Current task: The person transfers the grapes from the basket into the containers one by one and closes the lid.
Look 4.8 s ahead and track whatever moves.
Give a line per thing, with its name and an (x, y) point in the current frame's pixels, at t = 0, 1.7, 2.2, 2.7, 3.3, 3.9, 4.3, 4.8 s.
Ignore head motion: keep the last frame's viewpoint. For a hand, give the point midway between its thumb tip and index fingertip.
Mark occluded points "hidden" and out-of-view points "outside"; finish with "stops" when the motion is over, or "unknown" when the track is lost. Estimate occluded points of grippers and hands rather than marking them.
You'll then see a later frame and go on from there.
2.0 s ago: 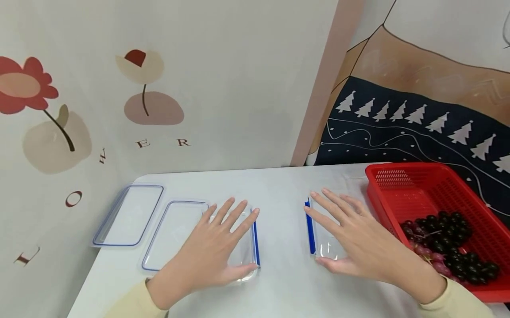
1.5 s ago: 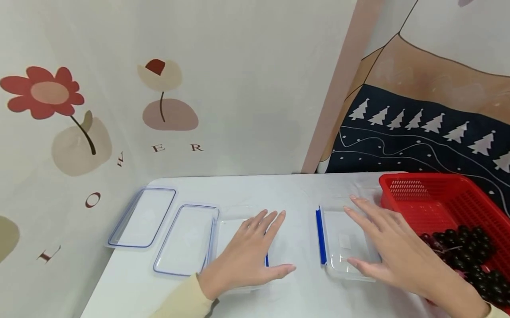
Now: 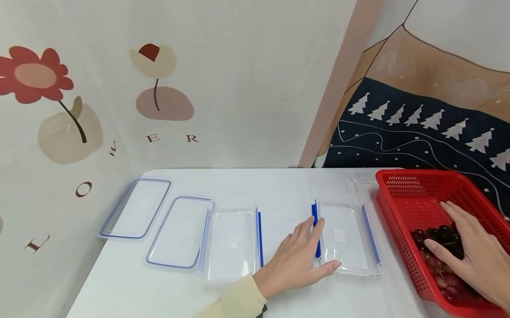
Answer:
smaller bunch of black grapes: (448, 236) (448, 236) (449, 236) (451, 235) (471, 216) (479, 215) (468, 216) (430, 229)
left hand: (325, 241) (321, 253) (323, 246) stops
right hand: (430, 221) (465, 231) unknown

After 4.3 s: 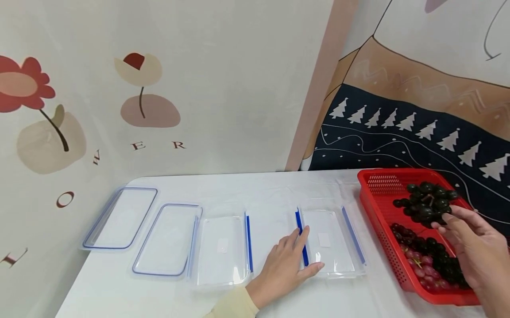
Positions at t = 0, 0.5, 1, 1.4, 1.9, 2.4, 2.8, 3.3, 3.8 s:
smaller bunch of black grapes: (426, 203) (393, 211) (343, 233) (334, 242) (322, 236) (321, 230) (321, 230) (320, 235) (318, 235)
right hand: (440, 211) (405, 216) (353, 234) (341, 241) (327, 235) (326, 224) (321, 225) (320, 237) (317, 231)

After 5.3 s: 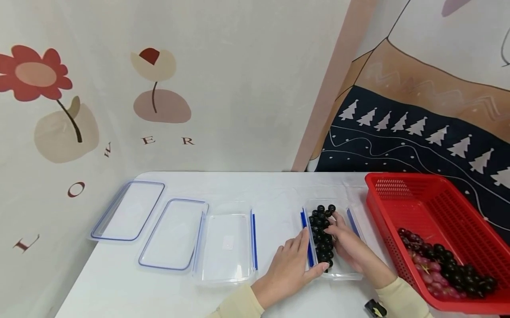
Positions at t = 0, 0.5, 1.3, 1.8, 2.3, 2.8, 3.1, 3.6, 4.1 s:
right hand: (322, 221) (327, 224) (331, 215) (337, 214) (348, 214) (365, 214) (377, 216) (395, 221) (409, 220)

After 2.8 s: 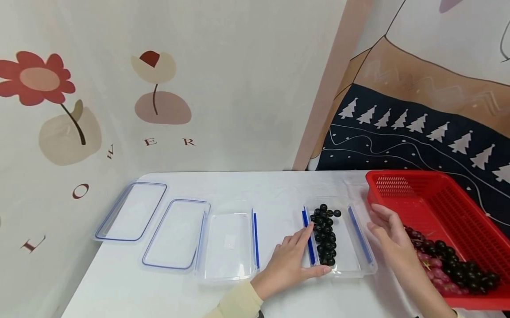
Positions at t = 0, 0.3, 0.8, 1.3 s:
right hand: (366, 212) (378, 213) (396, 218) (409, 217)

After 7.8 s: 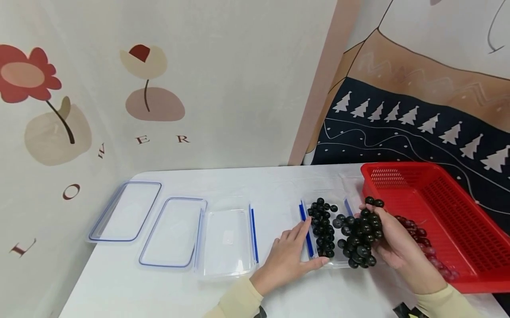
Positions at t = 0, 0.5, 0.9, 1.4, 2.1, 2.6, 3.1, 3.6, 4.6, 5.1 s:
larger bunch of black grapes: (360, 235) (345, 232) (342, 232) (342, 234) (344, 234) (341, 231) (336, 225) (335, 226) (342, 229) (339, 226)
right hand: (360, 206) (339, 205) (337, 203) (339, 194) (354, 215) (337, 211) (330, 211) (335, 208) (339, 223) (333, 207)

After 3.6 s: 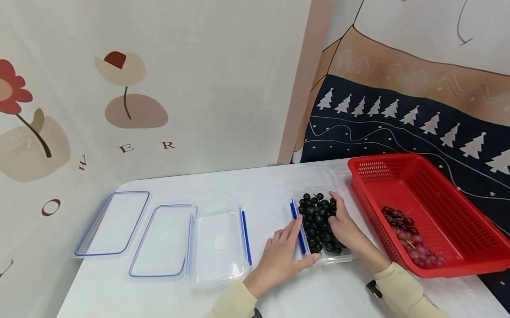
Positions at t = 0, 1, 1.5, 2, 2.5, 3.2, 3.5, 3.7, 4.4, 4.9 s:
right hand: (324, 204) (329, 219) (322, 204) (325, 202) (330, 218) (322, 224) (326, 219) (326, 216) stops

